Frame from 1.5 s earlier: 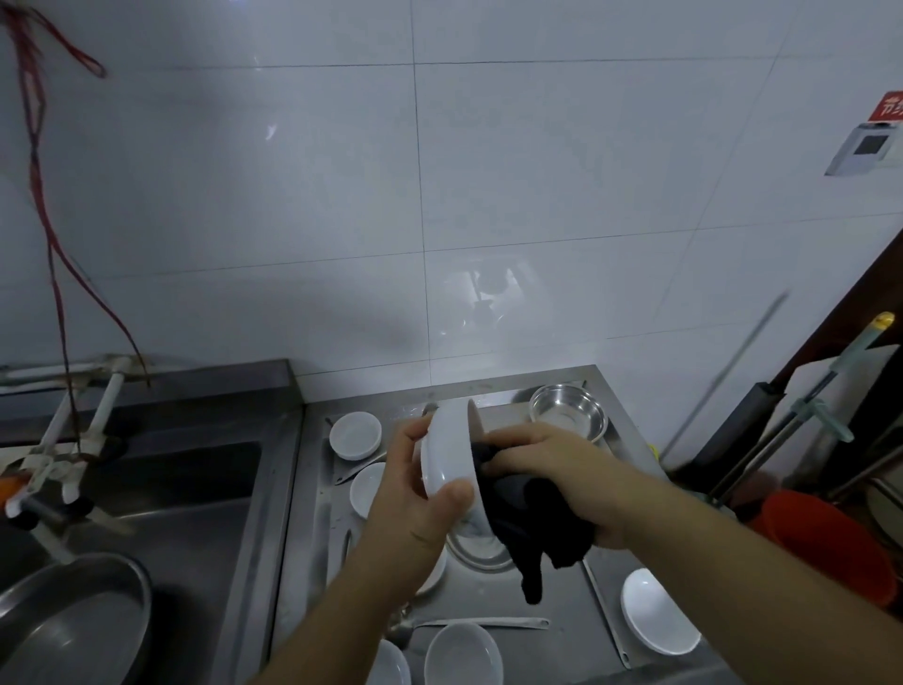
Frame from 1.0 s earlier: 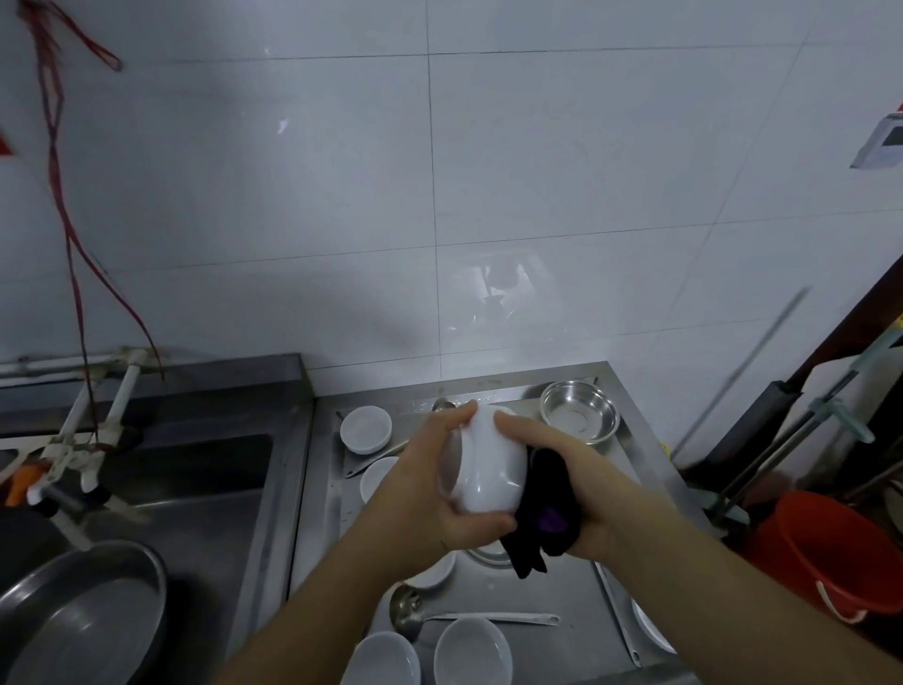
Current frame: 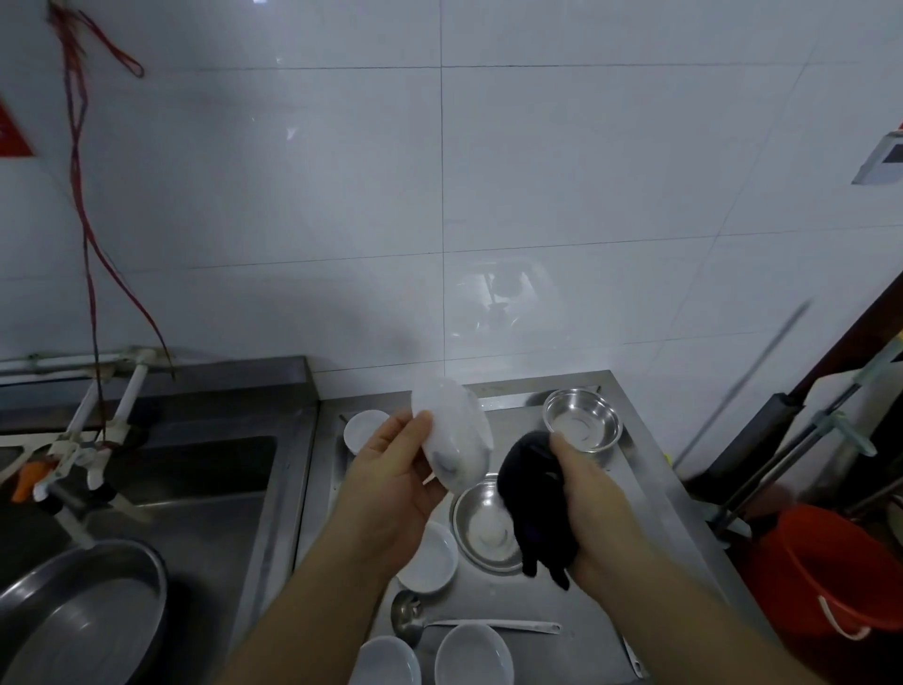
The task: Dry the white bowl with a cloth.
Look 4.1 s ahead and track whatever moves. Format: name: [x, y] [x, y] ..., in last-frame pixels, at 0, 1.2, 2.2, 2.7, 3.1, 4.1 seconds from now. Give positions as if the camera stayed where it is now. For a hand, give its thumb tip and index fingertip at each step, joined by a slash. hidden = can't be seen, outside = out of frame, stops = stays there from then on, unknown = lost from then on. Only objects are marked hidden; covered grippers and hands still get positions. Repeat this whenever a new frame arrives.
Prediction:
dark cloth: [536, 501] [559, 465] [554, 465] [544, 446] [570, 469] [665, 517]
white ceramic bowl: [453, 432] [513, 443] [505, 434] [501, 429] [500, 440] [609, 482]
left hand: [429, 420]/[440, 413] [500, 489]/[510, 457] [513, 454]/[527, 448] [514, 461]/[532, 456] [527, 491]/[530, 453] [565, 481]/[574, 469]
right hand: [549, 427]/[529, 436] [539, 383]/[503, 403] [544, 394]/[515, 404] [542, 410]/[530, 396] [551, 400]/[535, 409] [645, 487]/[642, 482]

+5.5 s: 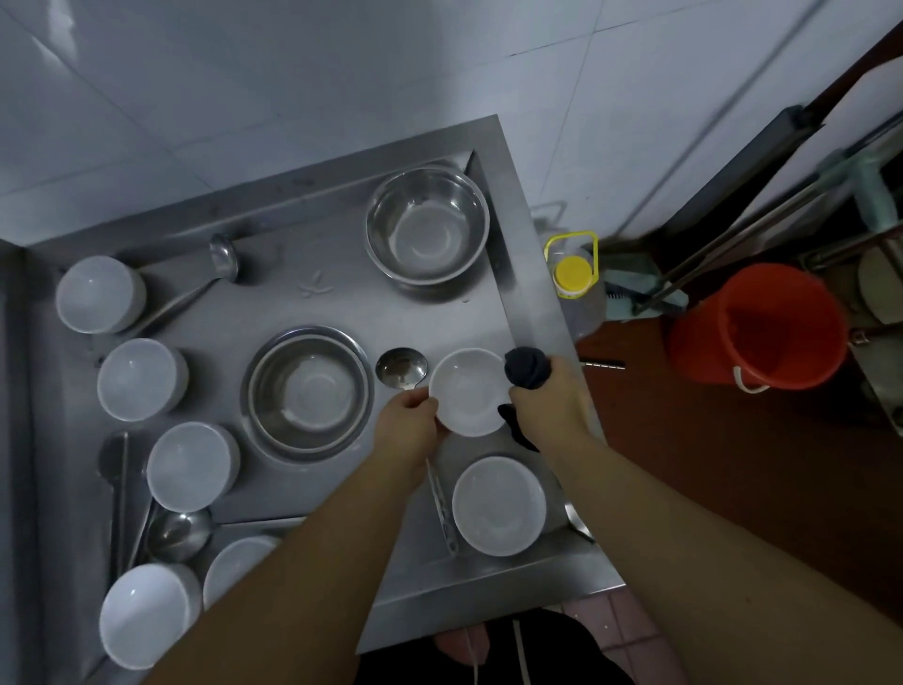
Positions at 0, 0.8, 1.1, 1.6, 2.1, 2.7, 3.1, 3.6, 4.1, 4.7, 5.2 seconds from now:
dark cloth: [526, 374] [560, 441] [534, 444] [184, 491] outside outside hidden hidden outside outside outside
white ceramic bowl: [498, 504] [500, 505] [473, 496] [234, 460] outside outside outside outside outside outside outside
left hand: [435, 406]/[444, 394] [459, 490]/[467, 478] [429, 511]/[440, 510] [175, 521]/[214, 489] outside unknown
right hand: [516, 401]/[526, 382] [553, 466]/[563, 452] [521, 465]/[534, 448] [208, 482]/[174, 449] outside outside unknown

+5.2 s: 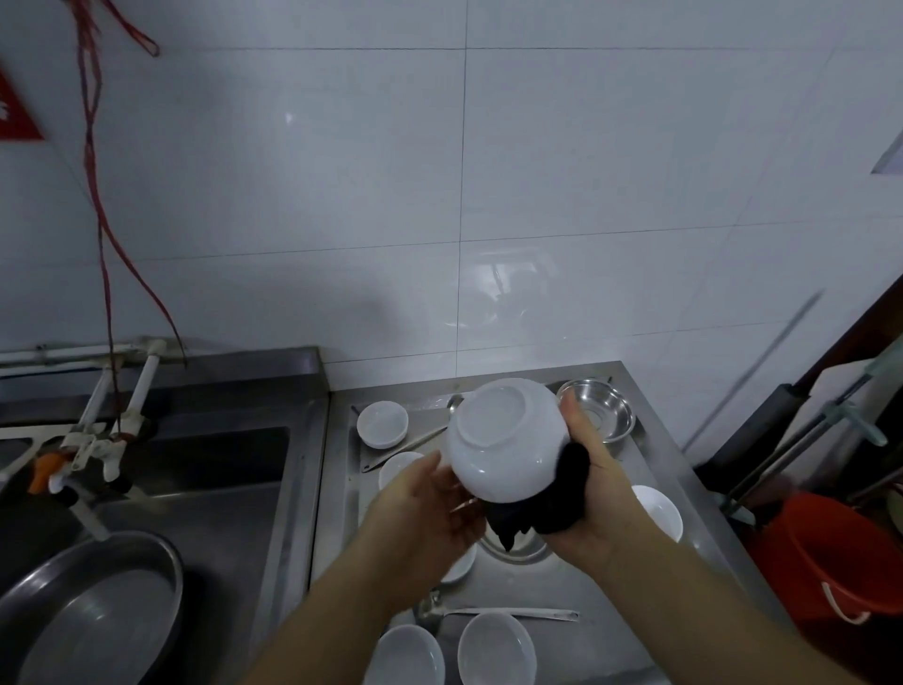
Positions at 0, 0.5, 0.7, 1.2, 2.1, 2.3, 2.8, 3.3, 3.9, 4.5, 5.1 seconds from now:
dark cloth: [547, 503] [518, 518] [531, 423] [502, 369] [539, 458] [524, 481] [543, 480] [544, 464] [524, 401] [555, 505] [643, 520]
white ceramic bowl: [508, 439] [459, 425] [460, 437] [487, 448] [495, 434] [507, 418] [516, 423] [500, 426] [493, 429] [514, 465] [582, 489]
left hand: [447, 453]/[487, 460] [417, 410]/[442, 399] [444, 428]/[465, 425] [469, 454]/[491, 455] [468, 415]/[489, 405] [487, 451]/[508, 438] [499, 444]/[514, 419] [495, 443]/[509, 419] [514, 468]/[518, 469] [508, 477]/[508, 454] [550, 491]/[557, 478]
right hand: [568, 392]/[507, 403] [528, 442]/[504, 460] [547, 386]/[541, 375] [510, 357]/[492, 338] [526, 377]/[488, 394] [522, 408]/[492, 420] [539, 398]/[507, 410] [542, 394]/[516, 399] [530, 375]/[518, 367] [543, 441]/[539, 436] [624, 477]/[626, 478]

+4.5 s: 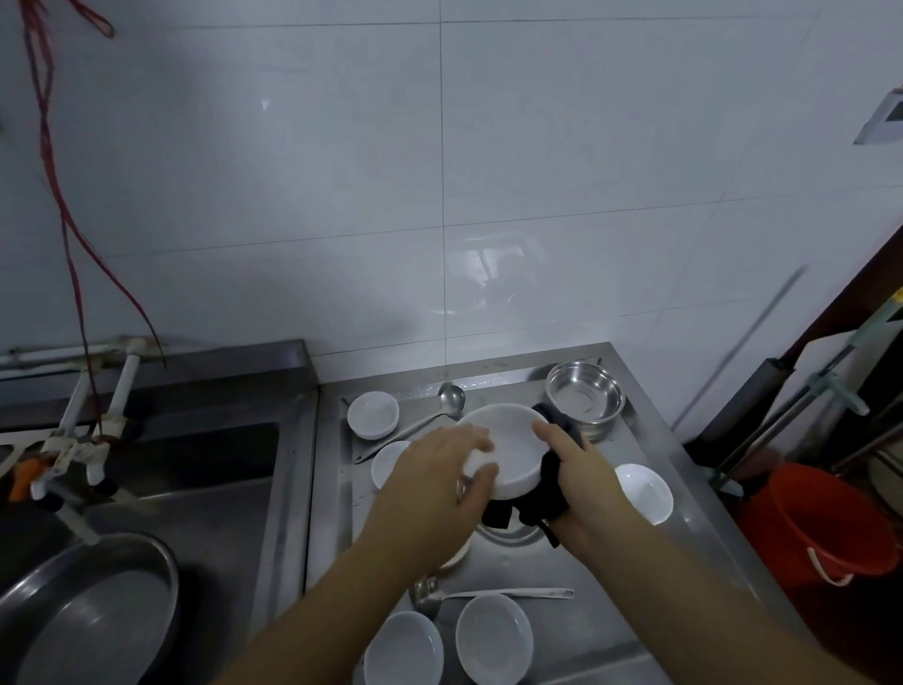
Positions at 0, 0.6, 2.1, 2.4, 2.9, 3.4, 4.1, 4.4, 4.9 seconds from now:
dark cloth: [545, 487] [632, 497] [686, 473] [707, 465] [638, 479] [529, 553] [543, 579] [558, 559] [468, 470]
white ceramic bowl: [504, 449] [574, 469] [641, 488] stops
white ceramic bowl: [494, 638] [494, 638] [494, 638] [494, 638] [494, 638] [494, 638] [499, 638] [505, 618] [441, 495]
left hand: [496, 462]/[496, 439] [540, 473]/[547, 460] [618, 486]/[620, 479] [623, 482]/[618, 482] [563, 526]/[559, 521] [454, 607]/[452, 608] [468, 613]/[472, 601] [475, 603]/[479, 601] [430, 510]/[437, 503]
right hand: [531, 424]/[527, 420] [613, 456]/[616, 457] [678, 485]/[690, 475] [696, 465]/[711, 471] [634, 486]/[641, 485] [526, 565]/[538, 561] [532, 583]/[540, 576] [544, 564]/[553, 559] [482, 478]/[471, 459]

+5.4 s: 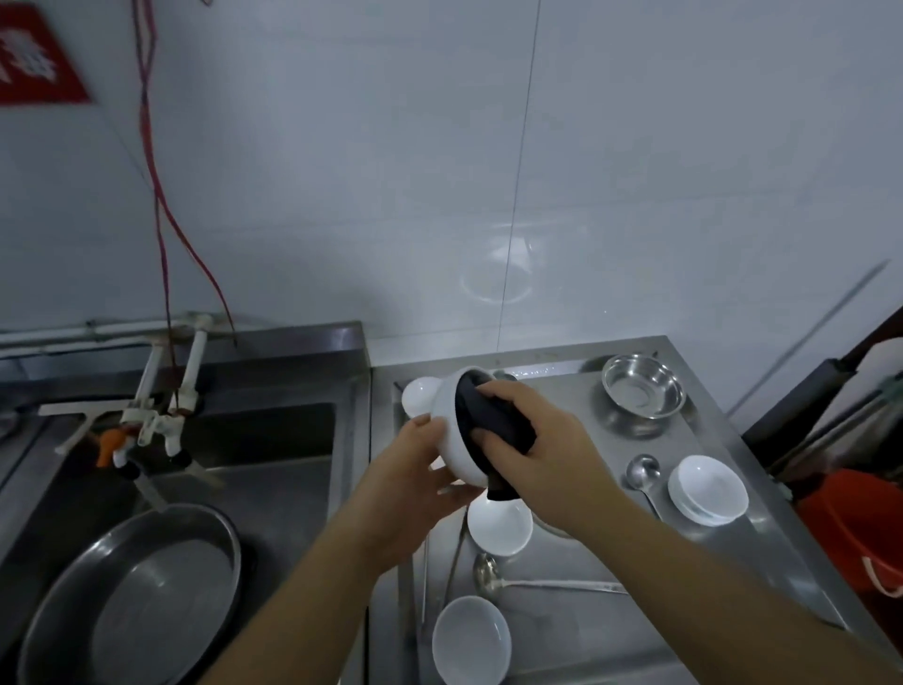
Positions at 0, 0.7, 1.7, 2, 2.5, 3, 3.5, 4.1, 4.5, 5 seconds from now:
dark cloth: [492, 421] [452, 391] [464, 428] [492, 505] [505, 508] [509, 522] [420, 419] [534, 453] [536, 473] [527, 483]
white ceramic bowl: [460, 425] [420, 407] [420, 443] [434, 458] [462, 441] [451, 425] [435, 502] [488, 438] [514, 400] [518, 405]
left hand: [452, 423]/[469, 416] [438, 415]/[430, 366] [446, 465]/[424, 386] [459, 497]/[430, 395] [430, 427]/[437, 401] [384, 419]/[424, 401] [434, 450]/[447, 425] [466, 474]/[474, 460] [486, 460]/[496, 417] [490, 463]/[501, 455]
right hand: [480, 435]/[476, 392] [442, 411]/[428, 401] [439, 418]/[414, 398] [457, 434]/[429, 422] [498, 389]/[449, 409] [523, 404]/[471, 431] [416, 446]/[400, 385] [512, 360]/[466, 387] [531, 370]/[489, 390] [521, 402]/[494, 424]

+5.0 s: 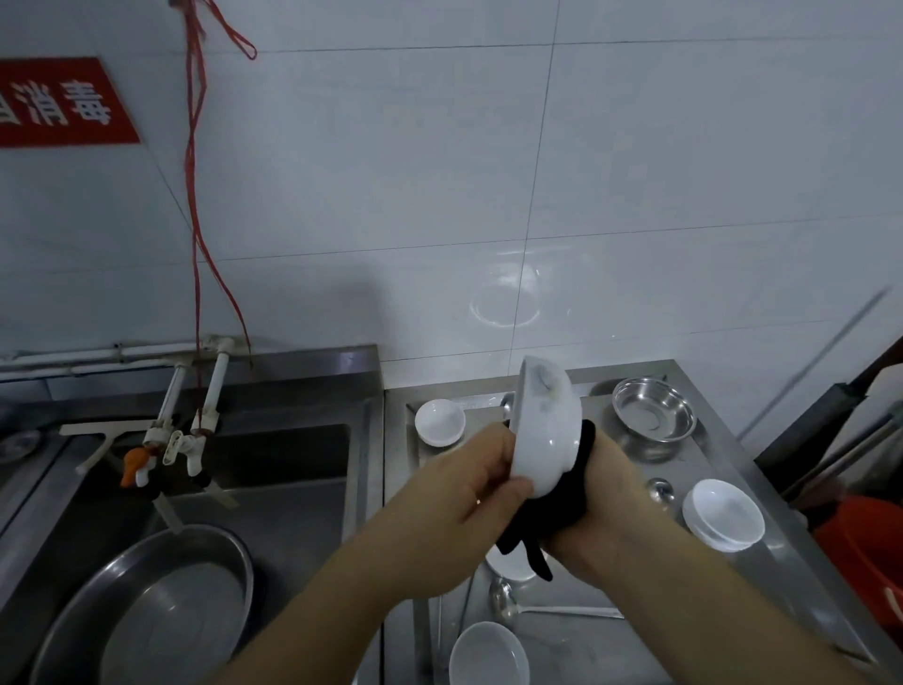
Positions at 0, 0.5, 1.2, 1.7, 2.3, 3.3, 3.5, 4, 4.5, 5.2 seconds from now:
dark cloth: [555, 501] [549, 497] [563, 428] [565, 509] [671, 509] [830, 511] [811, 500] [785, 496] [805, 484] [616, 555]
white ceramic bowl: [546, 425] [534, 427] [510, 437] [522, 454] [610, 478] [772, 507] [759, 501] [737, 501] stops
left hand: [520, 481]/[530, 473] [519, 458]/[531, 451] [531, 491]/[531, 470] [465, 446]/[461, 419] [560, 466]/[567, 456] [731, 492]/[728, 489] [717, 491]/[718, 483] [696, 489]/[690, 486] [704, 483]/[696, 488] [528, 612]/[526, 609]
right hand: [546, 422]/[522, 444] [544, 410]/[509, 439] [516, 409]/[531, 400] [555, 424]/[535, 430] [649, 457]/[647, 453] [814, 515]/[820, 502] [801, 511]/[806, 492] [777, 506]/[783, 494] [799, 494]/[801, 483] [628, 568]/[618, 563]

